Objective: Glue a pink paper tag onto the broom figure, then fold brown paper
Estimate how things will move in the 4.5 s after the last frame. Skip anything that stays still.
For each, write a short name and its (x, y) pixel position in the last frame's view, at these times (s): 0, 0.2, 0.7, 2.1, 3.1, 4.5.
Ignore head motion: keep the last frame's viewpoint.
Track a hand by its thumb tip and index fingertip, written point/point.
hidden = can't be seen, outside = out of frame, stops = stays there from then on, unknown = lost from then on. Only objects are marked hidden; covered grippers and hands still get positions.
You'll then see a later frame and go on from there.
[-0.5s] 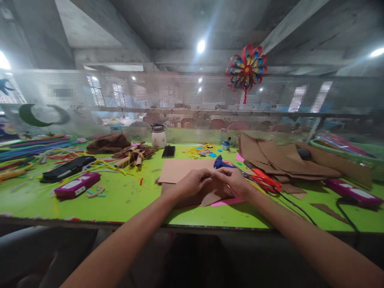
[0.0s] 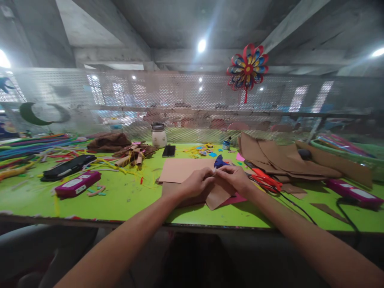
small brown paper piece: (217, 193) (218, 193) (221, 189) (213, 179) (210, 199) (210, 197)
left hand: (215, 179)/(216, 181) (214, 180)/(215, 183) (213, 182)/(210, 188) (209, 179)/(212, 181) (209, 191)/(206, 191) (201, 191)/(207, 191)
right hand: (217, 173)/(216, 175) (218, 172)/(217, 173) (222, 168)/(223, 171) (222, 179)/(216, 176) (212, 193)/(211, 193) (223, 198)/(221, 198)

